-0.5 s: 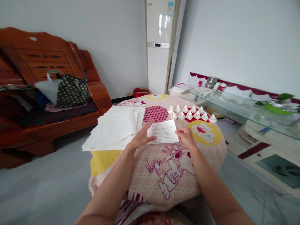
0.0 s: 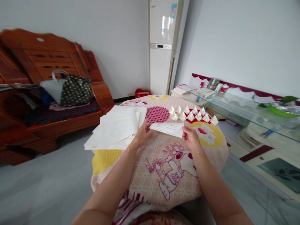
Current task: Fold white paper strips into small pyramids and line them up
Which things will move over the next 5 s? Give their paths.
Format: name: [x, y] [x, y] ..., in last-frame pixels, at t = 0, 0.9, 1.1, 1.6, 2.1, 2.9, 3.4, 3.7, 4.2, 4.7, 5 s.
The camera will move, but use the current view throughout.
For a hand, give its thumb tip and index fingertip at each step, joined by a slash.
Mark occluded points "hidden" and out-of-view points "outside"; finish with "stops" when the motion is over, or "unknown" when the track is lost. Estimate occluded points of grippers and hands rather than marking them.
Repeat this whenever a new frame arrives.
white printed paper sheet: [167, 129] [157, 138] [160, 145] [166, 150] [166, 155] [166, 159] [166, 158] [167, 158] [166, 158] [167, 158] [166, 154]
left hand: [155, 134]/[149, 119] [143, 121]/[141, 124] [148, 124]/[148, 124] [161, 134]/[159, 134] [164, 135]/[165, 136] [165, 135]/[162, 138] [165, 134]/[163, 137] [165, 135]/[163, 137] [165, 136]/[163, 138] [164, 137]/[163, 138] [159, 135]/[161, 135]
right hand: [181, 127]/[184, 131] [179, 129]/[180, 132] [178, 128]/[177, 131] [176, 132]/[174, 125] [166, 129]/[163, 132] [165, 135]/[166, 137] [166, 134]/[167, 136] [166, 133]/[167, 136] [166, 134]/[167, 137] [167, 134]/[168, 136] [176, 135]/[177, 135]

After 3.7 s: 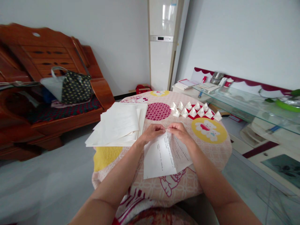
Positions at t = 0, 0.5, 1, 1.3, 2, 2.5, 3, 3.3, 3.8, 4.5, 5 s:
white printed paper sheet: [168, 154] [167, 154] [168, 154] [167, 150] [171, 139] [171, 139] [171, 139] [172, 139] [173, 140] [174, 139] [176, 139]
left hand: [166, 131]/[164, 133] [167, 132]/[164, 134] [165, 133]/[164, 134] [160, 132]/[162, 131] [163, 135]/[163, 127] stops
right hand: [167, 130]/[169, 133] [167, 130]/[168, 133] [168, 130]/[169, 133] [177, 131]/[179, 132] [186, 124]/[187, 129] [187, 126]/[187, 130] [188, 126]/[187, 130] [186, 131]/[188, 135] [187, 132]/[190, 136] [187, 137]/[188, 140] [188, 137]/[189, 140]

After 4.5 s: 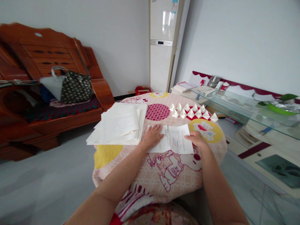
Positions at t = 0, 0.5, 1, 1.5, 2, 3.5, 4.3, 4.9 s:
white printed paper sheet: [172, 139] [174, 139] [176, 139] [179, 139] [182, 138] [183, 137] [185, 135] [185, 132]
right hand: [185, 137]/[186, 140] [186, 137]/[187, 139] [185, 140]/[186, 142] [186, 140]/[186, 141] [187, 142]/[188, 142] [190, 143]/[188, 141] [193, 142]/[191, 139] [192, 139]/[191, 137]

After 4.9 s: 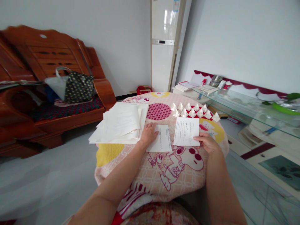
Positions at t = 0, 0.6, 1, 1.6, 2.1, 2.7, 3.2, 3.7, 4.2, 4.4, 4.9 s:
white printed paper sheet: [187, 132] [186, 131] [187, 131] [186, 131] [177, 131] [175, 133] [173, 130] [172, 134] [172, 134] stops
white half sheet with sparse print: [159, 138] [160, 139] [160, 141] [155, 131] [149, 120] stops
left hand: [157, 131]/[157, 124] [154, 132]/[154, 121] [152, 132]/[154, 131] unknown
right hand: [193, 138]/[192, 137] [193, 138]/[192, 136] [193, 138]/[191, 136] [193, 138]/[191, 136] [184, 137]/[183, 135] [182, 136]/[181, 126] [187, 138]/[182, 133] [181, 138]/[184, 143] [181, 138]/[179, 136] [180, 137]/[180, 128] [179, 135]/[177, 133]

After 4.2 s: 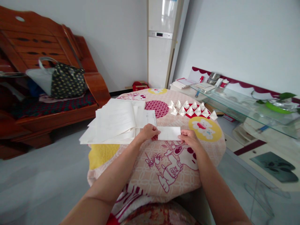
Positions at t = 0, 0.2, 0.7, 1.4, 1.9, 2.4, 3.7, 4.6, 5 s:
left hand: [159, 133]/[157, 137] [158, 133]/[158, 137] [157, 132]/[156, 134] [158, 131]/[156, 134] [158, 131]/[155, 133] [158, 131]/[155, 133] [165, 136]/[169, 134] stops
right hand: [179, 137]/[177, 135] [178, 136]/[177, 126] [177, 133]/[175, 132] [176, 132]/[174, 133] [176, 132]/[174, 132] [177, 132]/[174, 132] [177, 133]/[175, 132] [171, 138]/[170, 139] [179, 139]/[177, 140]

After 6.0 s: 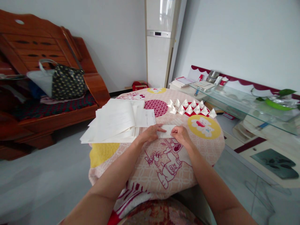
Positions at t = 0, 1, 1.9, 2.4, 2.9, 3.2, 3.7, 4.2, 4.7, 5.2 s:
white half sheet with sparse print: [145, 117] [152, 113] stops
left hand: [155, 136]/[165, 131] [153, 126]/[157, 125] [162, 129]/[168, 126] [159, 139]/[165, 142] [160, 130]/[157, 134] [160, 129]/[158, 132] stops
right hand: [172, 134]/[171, 135] [167, 136]/[165, 137] [176, 128]/[176, 128] [174, 139]/[171, 141] [172, 133]/[171, 131] [172, 133]/[171, 126] [172, 132]/[170, 129] stops

